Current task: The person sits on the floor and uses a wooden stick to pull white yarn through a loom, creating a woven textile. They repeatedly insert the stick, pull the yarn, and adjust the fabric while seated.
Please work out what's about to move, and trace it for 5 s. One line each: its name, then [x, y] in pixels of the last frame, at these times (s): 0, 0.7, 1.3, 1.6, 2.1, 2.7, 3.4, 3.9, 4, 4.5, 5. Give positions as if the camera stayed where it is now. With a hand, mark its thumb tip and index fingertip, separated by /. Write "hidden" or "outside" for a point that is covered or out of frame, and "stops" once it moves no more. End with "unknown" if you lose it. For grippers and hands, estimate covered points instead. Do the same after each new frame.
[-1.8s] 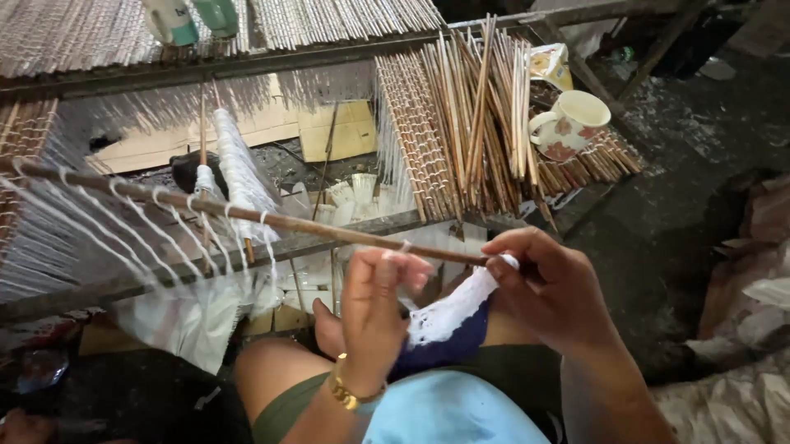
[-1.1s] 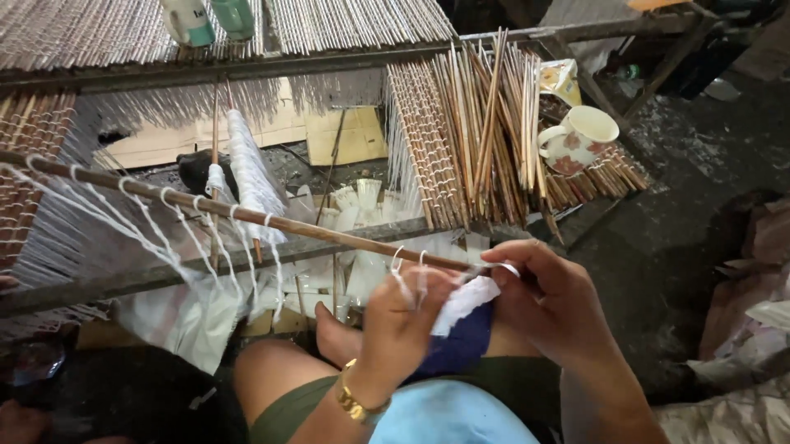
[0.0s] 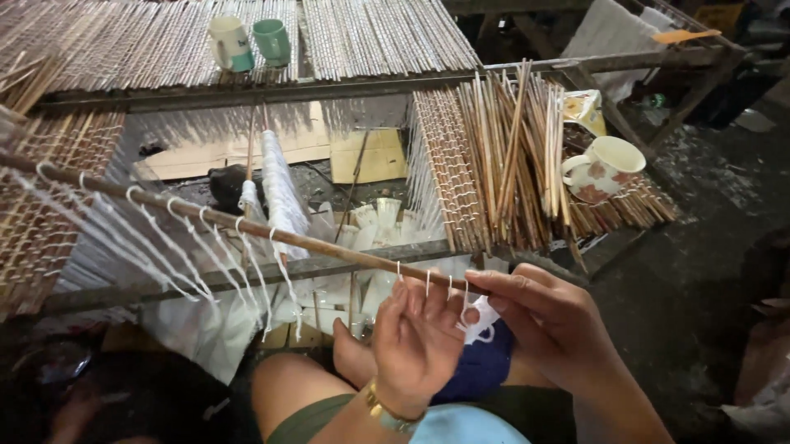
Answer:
dark wooden stick with white strings: [247, 227] [294, 208] [269, 204] [275, 215] [273, 218] [265, 283] [278, 293] [289, 278] [287, 267] [286, 248] [283, 239]
bundle of white yarn: [480, 319] [472, 329] [496, 291] [485, 317] [502, 308] [524, 308] [536, 362] stops
left hand: [400, 286]/[413, 317] [342, 282]/[370, 313] [470, 302]/[477, 286] [434, 277]/[439, 278] [489, 310]/[483, 305] [382, 283]/[399, 279] [384, 298]/[405, 294] [489, 319]/[499, 300] [493, 324]/[492, 289] [464, 308]/[469, 287] [466, 308]/[467, 307]
right hand: [495, 301]/[473, 277] [550, 277]/[534, 260] [535, 265]/[514, 257] [517, 284]/[508, 276] [516, 282]/[499, 272] [596, 301]/[586, 282] [502, 357]/[498, 345] [508, 307]/[498, 300] [511, 301]/[500, 294] stops

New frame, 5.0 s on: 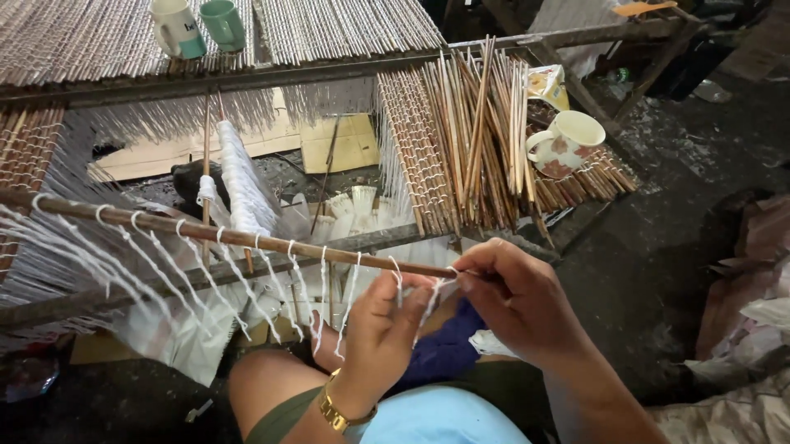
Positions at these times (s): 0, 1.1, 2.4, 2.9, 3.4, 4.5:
dark wooden stick with white strings: [228, 236] [233, 236] [481, 105] [510, 127] [438, 40] [353, 152]
left hand: [424, 293]/[428, 292] [404, 291]/[421, 301] [177, 95]/[211, 30] [247, 109]/[294, 76] [213, 79]/[217, 72] [325, 226]/[323, 229]
right hand: [465, 279]/[459, 274] [478, 274]/[449, 264] [708, 164]/[704, 139] [728, 143]/[720, 110] unknown

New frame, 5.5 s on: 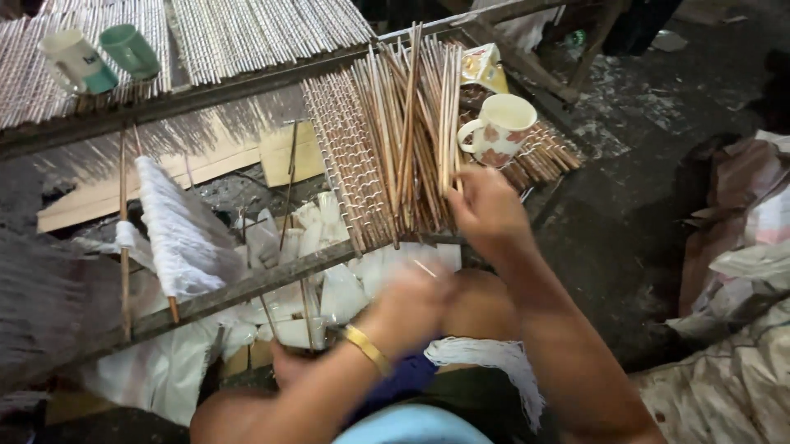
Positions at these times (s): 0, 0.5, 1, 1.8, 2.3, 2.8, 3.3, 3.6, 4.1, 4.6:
light bamboo stick: [453, 123] [498, 164] [603, 357] [599, 337] [583, 397] [405, 292] outside [422, 305] [294, 293] [284, 291]
bundle of white yarn: [496, 356] [496, 356] [456, 350] [448, 344] [444, 326] [265, 317] [344, 401] [357, 360] [399, 323] [386, 314]
left hand: [450, 290]/[438, 281] [422, 324]/[427, 319] [422, 374]/[420, 348] [432, 342]/[431, 326] [435, 339]/[414, 303] [259, 369]/[201, 303] [330, 356]/[352, 356] [288, 349]/[302, 313] [273, 304]/[285, 290] [365, 322]/[361, 310]
right hand: [448, 195]/[457, 177] [501, 183]/[514, 148] [469, 338]/[463, 332] [449, 339]/[453, 333] [463, 341]/[477, 334] [583, 286]/[578, 284] [360, 402]/[350, 380] [419, 321]/[410, 302] [405, 300]/[388, 286] [404, 303]/[388, 292]

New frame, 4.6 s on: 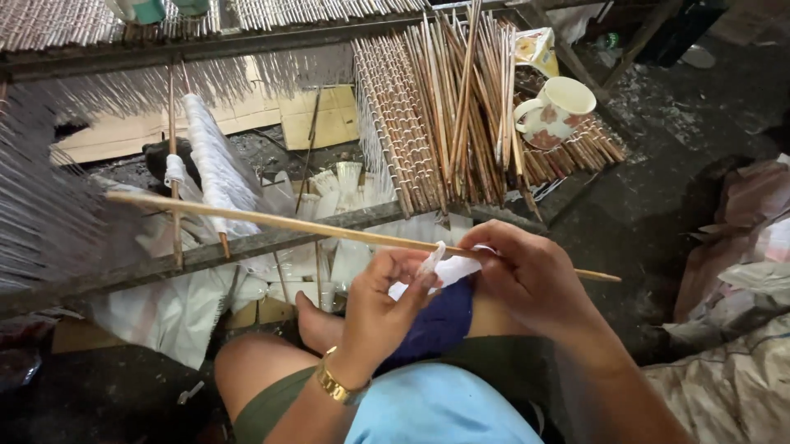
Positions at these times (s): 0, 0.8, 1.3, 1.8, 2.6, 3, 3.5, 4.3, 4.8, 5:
light bamboo stick: [360, 236] [371, 232] [375, 230] [378, 229] [387, 249] [404, 241] [388, 239] [415, 227] [433, 169] [438, 168]
bundle of white yarn: [447, 271] [441, 275] [452, 273] [446, 287] [440, 294] [440, 283] [424, 286] [456, 265] [491, 243] [512, 247]
left hand: [435, 275]/[430, 264] [416, 257]/[424, 254] [442, 275]/[444, 264] [400, 249]/[405, 254] [435, 272]/[436, 269] [360, 255]/[370, 255] [343, 250]/[346, 252] [214, 240]/[221, 232] [259, 280]/[285, 298] [314, 280]/[321, 288]
right hand: [476, 260]/[461, 248] [458, 250]/[467, 249] [460, 251]/[473, 247] [463, 249]/[481, 249] [451, 258]/[464, 259] [469, 249]/[473, 246] [456, 249]/[459, 247] [471, 238]/[477, 231] [536, 189]/[542, 184] [541, 187]/[546, 180]

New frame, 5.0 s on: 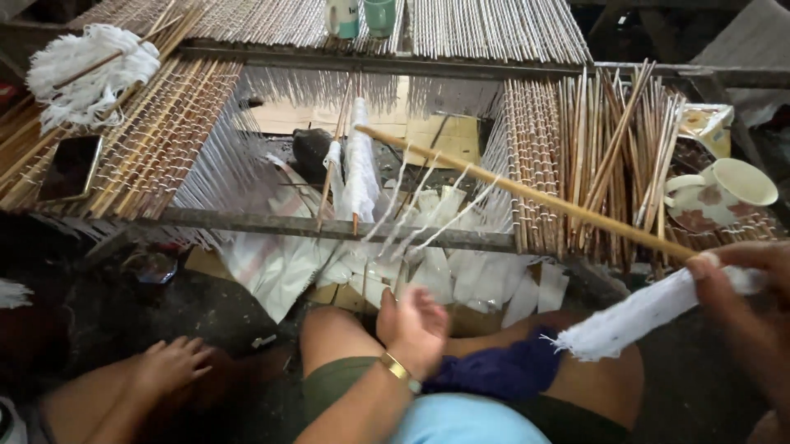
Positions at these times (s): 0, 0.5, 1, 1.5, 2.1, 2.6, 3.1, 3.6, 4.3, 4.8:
light bamboo stick: [580, 212] [487, 275] [452, 255] [461, 259] [475, 263] [447, 249] [440, 240] [429, 247] [455, 250] [456, 254]
bundle of white yarn: [642, 312] [549, 334] [553, 337] [541, 340] [545, 337] [539, 339] [546, 326] [543, 327] [545, 328] [555, 331]
left hand: [416, 280]/[421, 290] [521, 284]/[542, 290] [553, 333]/[557, 315] [523, 305]/[529, 309] [536, 318]/[543, 315] [512, 305]/[518, 290] [537, 319]/[537, 313] [468, 286]/[517, 278] [507, 295]/[518, 285] [498, 298]/[491, 288]
right hand: [698, 261]/[704, 257] [592, 328]/[582, 309] [574, 315]/[568, 309] [570, 320]/[571, 309] [570, 320]/[576, 312] [574, 315]/[571, 315] [568, 313]/[571, 310] [569, 311]/[566, 310] [585, 310]/[581, 304] [593, 311]/[587, 307]

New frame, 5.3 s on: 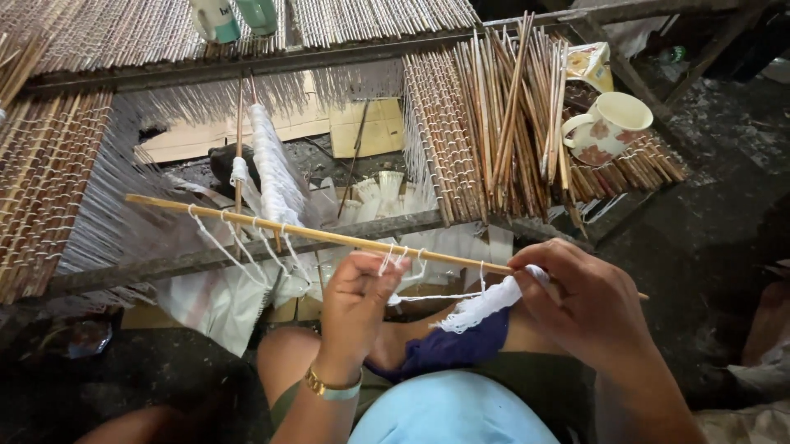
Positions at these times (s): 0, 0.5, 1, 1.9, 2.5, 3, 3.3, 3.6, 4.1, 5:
light bamboo stick: [383, 247] [352, 250] [416, 241] [465, 232] [462, 233] [292, 237] [253, 243] [253, 238] [242, 237] [251, 231]
bundle of white yarn: [486, 302] [479, 302] [495, 291] [519, 298] [527, 296] [461, 300] [483, 311] [476, 310] [464, 311] [484, 300]
left hand: [389, 273]/[386, 272] [388, 270]/[401, 293] [323, 250]/[332, 248] [402, 255]/[406, 216] [388, 252]/[389, 217] [420, 262]/[440, 255] [481, 300]/[485, 279] [434, 280]/[449, 275] [444, 282]/[470, 278] [476, 297]/[479, 291]
right hand: [521, 275]/[516, 271] [491, 277]/[490, 274] [535, 266]/[536, 259] [567, 258]/[568, 251] [563, 257]/[563, 254] [505, 282]/[496, 277] [513, 275]/[495, 278] [508, 284]/[503, 281] [500, 285]/[491, 279] [498, 281]/[491, 279]

